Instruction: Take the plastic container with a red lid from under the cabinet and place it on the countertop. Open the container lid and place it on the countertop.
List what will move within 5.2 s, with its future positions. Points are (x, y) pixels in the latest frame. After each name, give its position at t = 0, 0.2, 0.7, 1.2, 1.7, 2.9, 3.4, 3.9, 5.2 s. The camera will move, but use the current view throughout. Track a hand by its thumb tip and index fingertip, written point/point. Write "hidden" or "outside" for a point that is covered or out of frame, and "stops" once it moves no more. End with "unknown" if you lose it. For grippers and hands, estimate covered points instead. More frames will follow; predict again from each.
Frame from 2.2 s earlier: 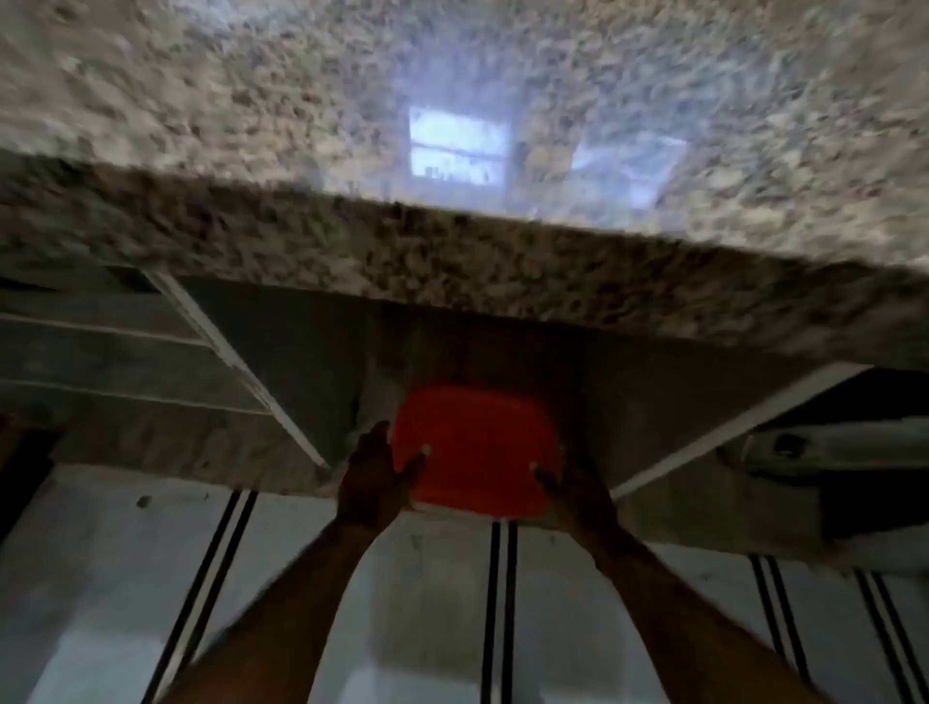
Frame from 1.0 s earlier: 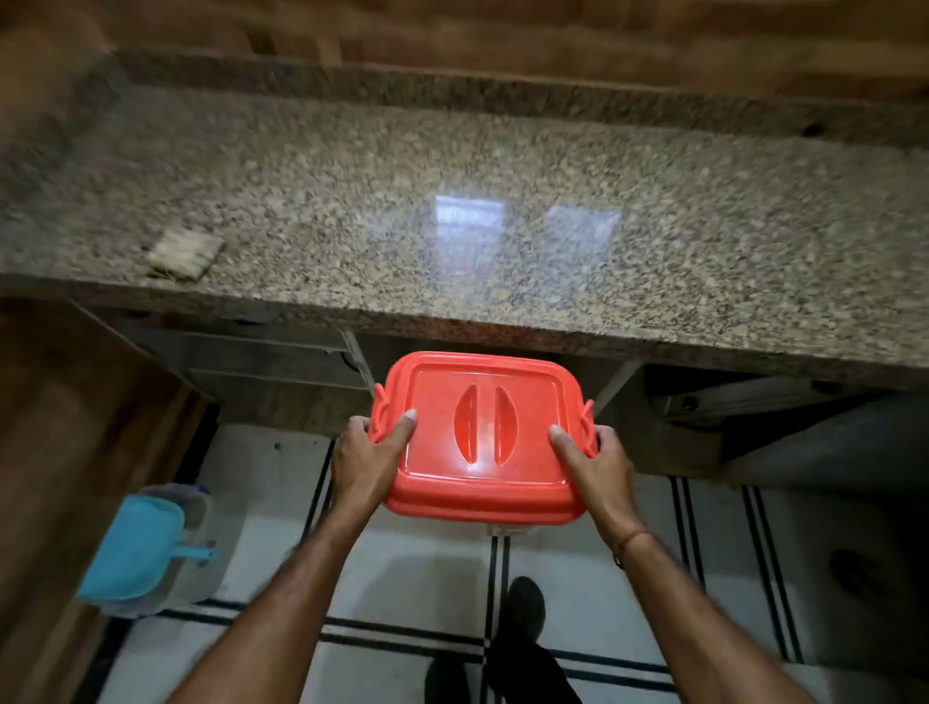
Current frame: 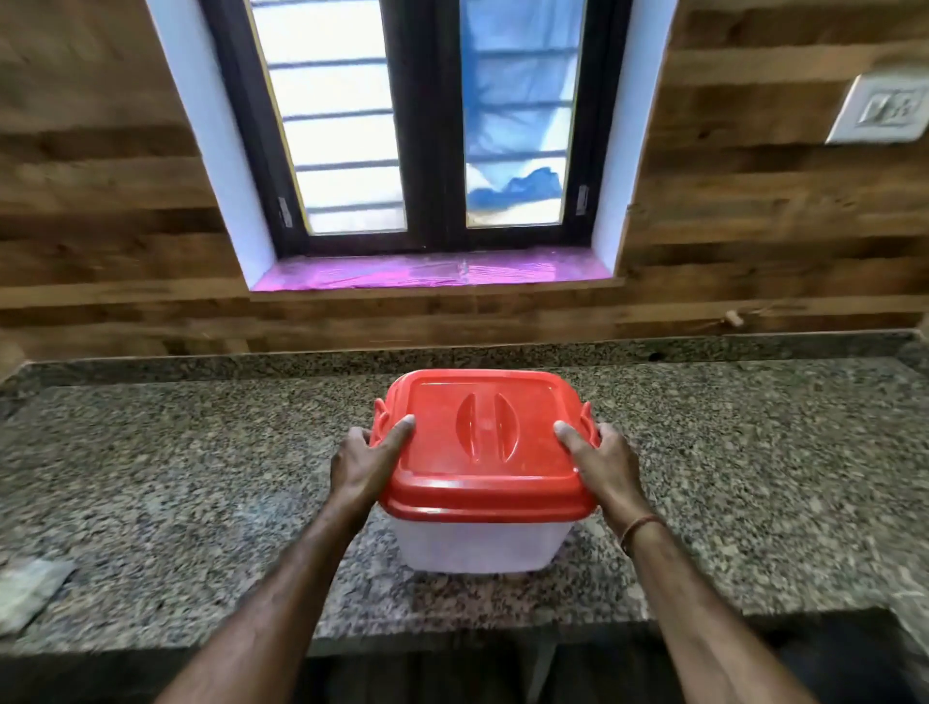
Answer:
translucent plastic container: (483, 517) (499, 489) (502, 479) (488, 471) (485, 466) (483, 436) (483, 436) (480, 428) (411, 414)
red plastic lid: (486, 437) (498, 413) (501, 409) (488, 403) (485, 399) (475, 362) (686, 378) (635, 473) hidden
left hand: (407, 413)/(383, 438) (417, 402)/(408, 429) (387, 412)/(416, 437) (413, 397)/(417, 409) (410, 394)/(395, 400) (410, 363)/(375, 362) (589, 393)/(541, 364) (585, 411)/(557, 368) (105, 278)/(68, 259)
right hand: (561, 418)/(574, 428) (564, 403)/(577, 411) (589, 378)/(578, 423) (592, 386)/(568, 415) (559, 381)/(574, 395) (552, 369)/(575, 354) (752, 388)/(763, 384) (690, 477)/(700, 467) (212, 229)/(220, 230)

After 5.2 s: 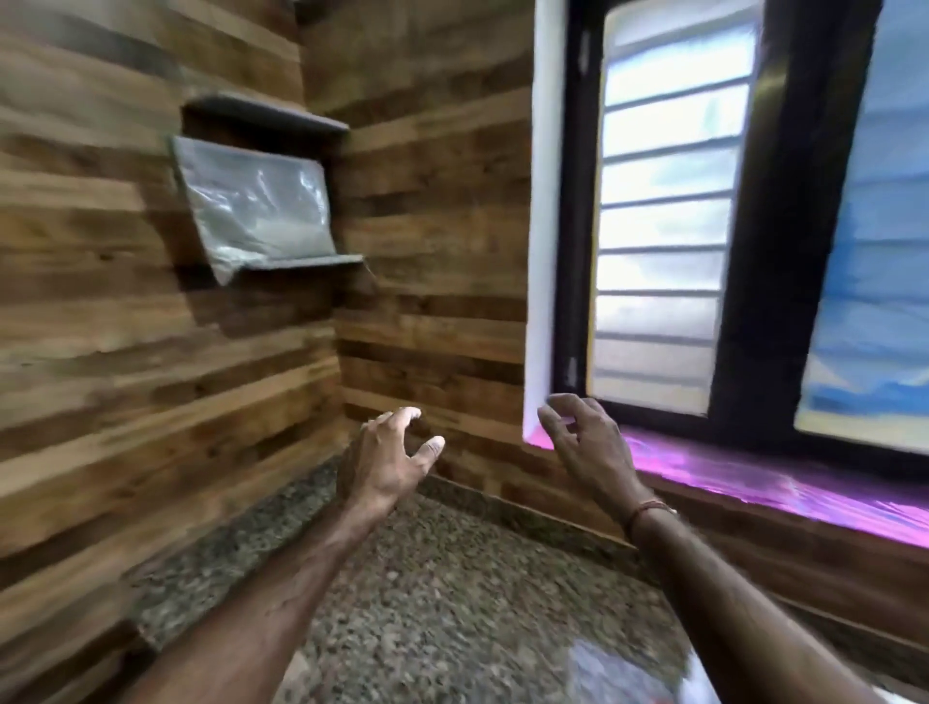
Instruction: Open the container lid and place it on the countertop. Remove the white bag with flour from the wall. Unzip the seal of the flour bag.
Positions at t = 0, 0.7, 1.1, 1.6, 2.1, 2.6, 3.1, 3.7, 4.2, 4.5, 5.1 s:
white zippered flour bag: (257, 208) (257, 208) (252, 218) (252, 223) (310, 236) (433, 439) (501, 655) (487, 685) (480, 658) (479, 670) (478, 698)
left hand: (443, 438)/(421, 411) (233, 202)/(208, 180) (224, 158)/(206, 126) (217, 143)/(202, 142) (275, 146)/(257, 153) (417, 366)/(382, 371) (473, 612)/(440, 612) (437, 651)/(412, 658) (410, 562)/(418, 581) outside/(404, 701) (445, 696)/(424, 683)
right hand: (540, 410)/(542, 407) (310, 199)/(316, 200) (272, 167)/(273, 146) (271, 163)/(272, 162) (336, 165)/(343, 168) (482, 366)/(492, 368) (552, 556)/(551, 554) (522, 590)/(520, 583) (400, 662)/(412, 676) (406, 656)/(418, 661) (486, 600)/(497, 618)

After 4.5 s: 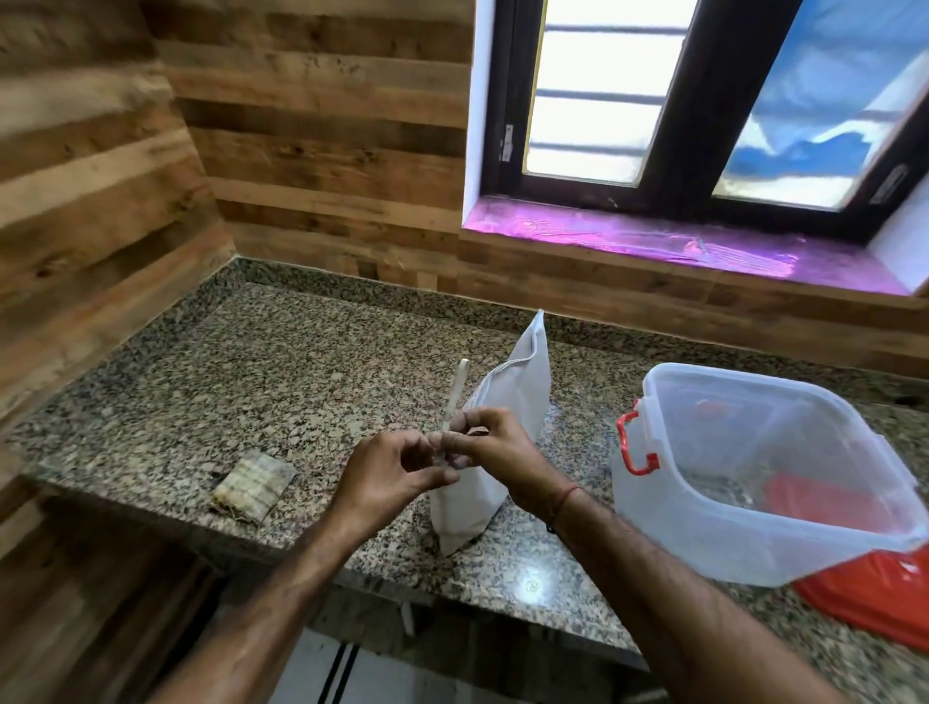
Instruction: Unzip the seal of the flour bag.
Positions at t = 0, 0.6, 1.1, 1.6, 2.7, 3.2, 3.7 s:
white zippered flour bag: (493, 435) (489, 455) (503, 443) (513, 439) (499, 441) stops
left hand: (457, 473)/(435, 473) (472, 460)/(448, 456) (486, 415)/(472, 423) (478, 451)/(463, 444) (442, 472)/(453, 532) (453, 439)/(476, 482) (454, 498)/(443, 473)
right hand: (431, 439)/(445, 440) (491, 380)/(505, 393) (524, 338)/(540, 348) (558, 310)/(564, 320) (493, 348)/(519, 337) (551, 362)/(558, 360) (549, 350)/(547, 352)

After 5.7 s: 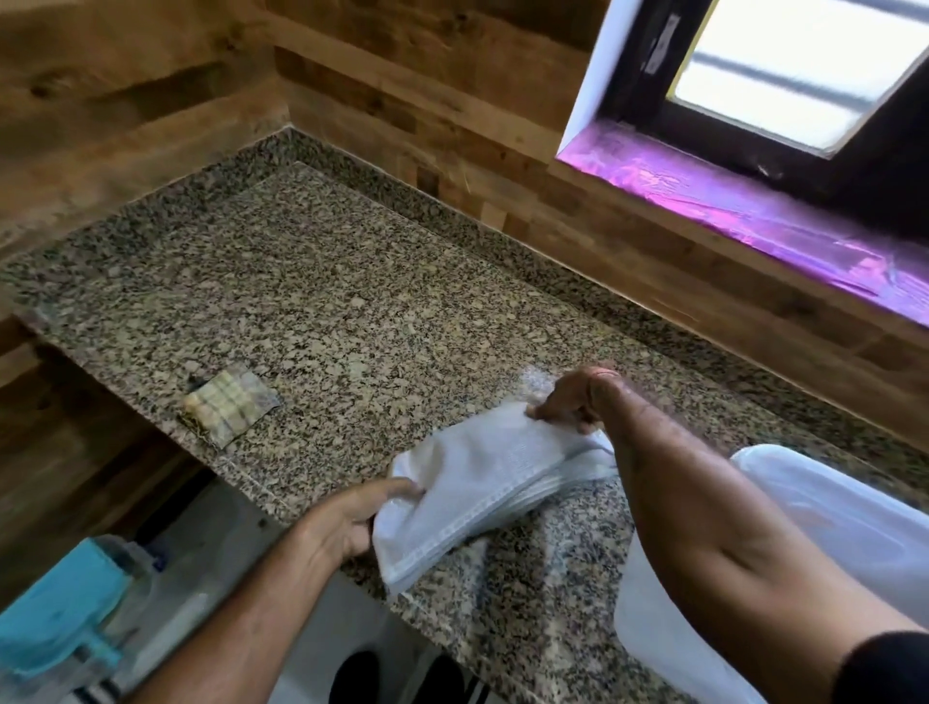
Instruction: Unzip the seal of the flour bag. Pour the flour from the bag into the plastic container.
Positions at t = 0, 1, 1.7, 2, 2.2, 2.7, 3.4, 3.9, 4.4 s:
white zippered flour bag: (479, 479) (827, 372) outside outside outside outside (910, 647) (914, 636) outside
left hand: (427, 504)/(426, 502) (712, 310)/(757, 325) (879, 583)/(848, 538) (908, 587)/(833, 552) (914, 622)/(846, 585) (888, 593)/(856, 575) (789, 491)/(778, 518) (805, 475)/(799, 463) (804, 465)/(816, 484)
right hand: (531, 410)/(547, 413) outside outside outside outside outside outside outside outside

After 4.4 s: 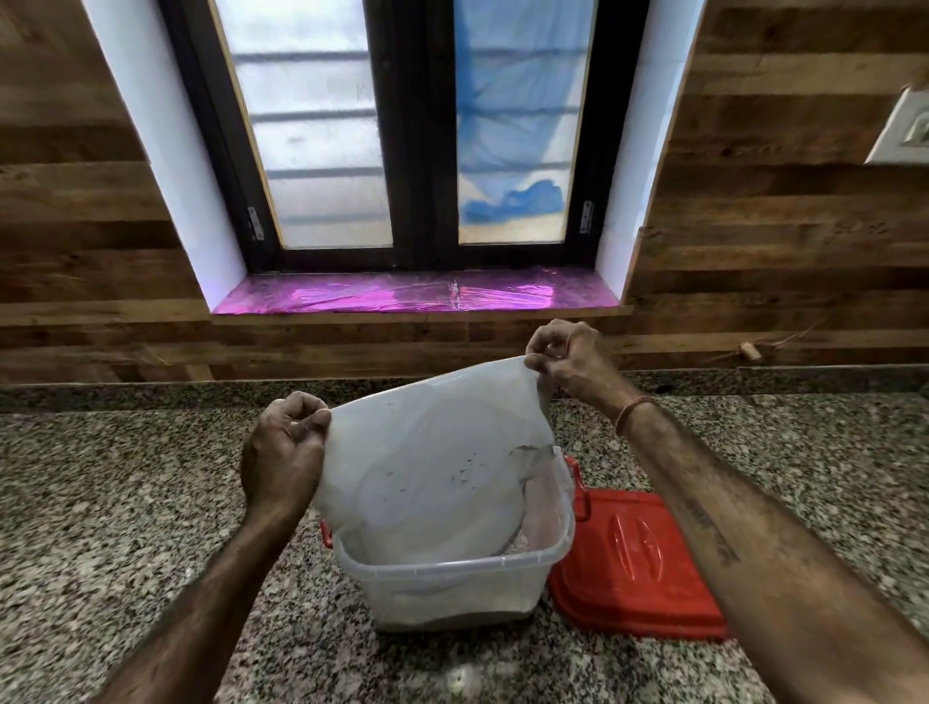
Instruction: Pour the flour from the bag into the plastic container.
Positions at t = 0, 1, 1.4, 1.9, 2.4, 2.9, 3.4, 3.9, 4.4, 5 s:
white zippered flour bag: (436, 467) (430, 457) (436, 456) (439, 456) (444, 465) (443, 465) (445, 464) (440, 440) stops
left hand: (321, 418)/(325, 425) (414, 352)/(413, 363) (457, 307)/(447, 330) (439, 307)/(434, 329) (491, 340)/(476, 353) (441, 383)/(423, 387) (402, 391)/(382, 392) (359, 445)/(363, 441) (370, 467)/(362, 490) (351, 366)/(372, 365)
right hand: (524, 363)/(529, 365) (524, 431)/(518, 421) (521, 436)/(529, 433) (520, 439)/(527, 429) (492, 341)/(502, 344) (514, 362)/(516, 361) (453, 390)/(462, 384) (461, 352)/(474, 364) (415, 340)/(430, 342) (434, 340)/(450, 361)

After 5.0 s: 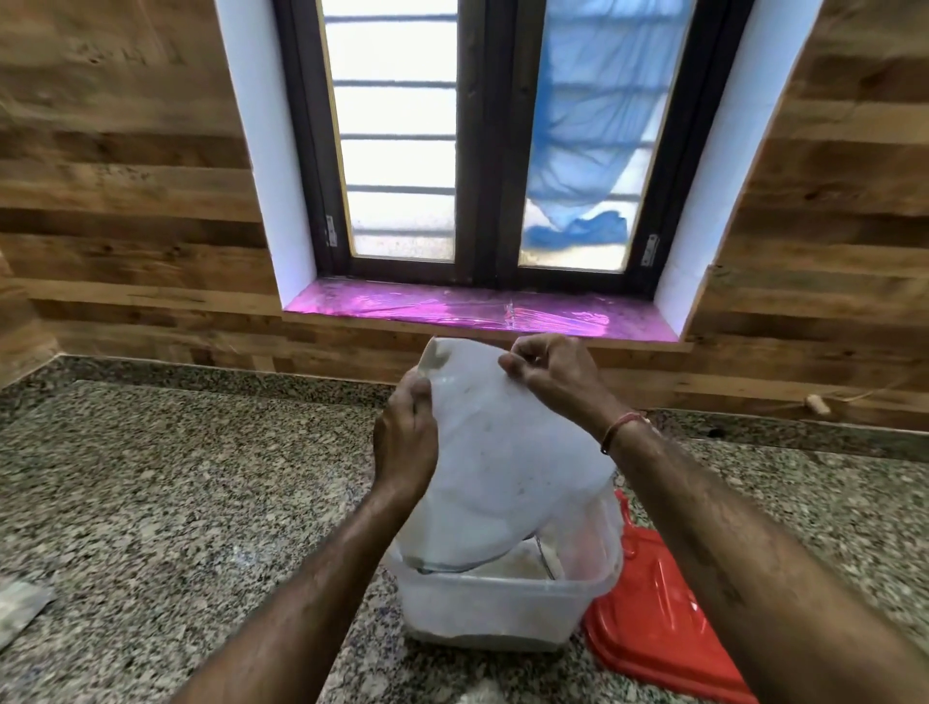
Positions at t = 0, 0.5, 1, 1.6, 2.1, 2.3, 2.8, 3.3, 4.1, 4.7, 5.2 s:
white zippered flour bag: (493, 454) (510, 454) (502, 468) (491, 467) (485, 464) (484, 461) (481, 473) (496, 452) (491, 455) (482, 445) (496, 432)
left hand: (422, 372)/(438, 374) (459, 381)/(447, 345) (447, 399)/(419, 360) (440, 392)/(432, 366) (499, 368)/(504, 375) (499, 369)/(502, 375) (510, 379)/(511, 386) (448, 403)/(436, 370) (420, 405)/(413, 397) (401, 377)/(397, 374) (423, 434)/(416, 420)
right hand: (500, 357)/(514, 378) (487, 354)/(499, 363) (470, 376)/(476, 383) (571, 413)/(582, 411) (591, 350)/(583, 340) (587, 358)/(573, 348) (543, 385)/(545, 351) (581, 387)/(574, 384) (593, 422)/(608, 418) (573, 452)/(572, 444) (585, 444)/(586, 434)

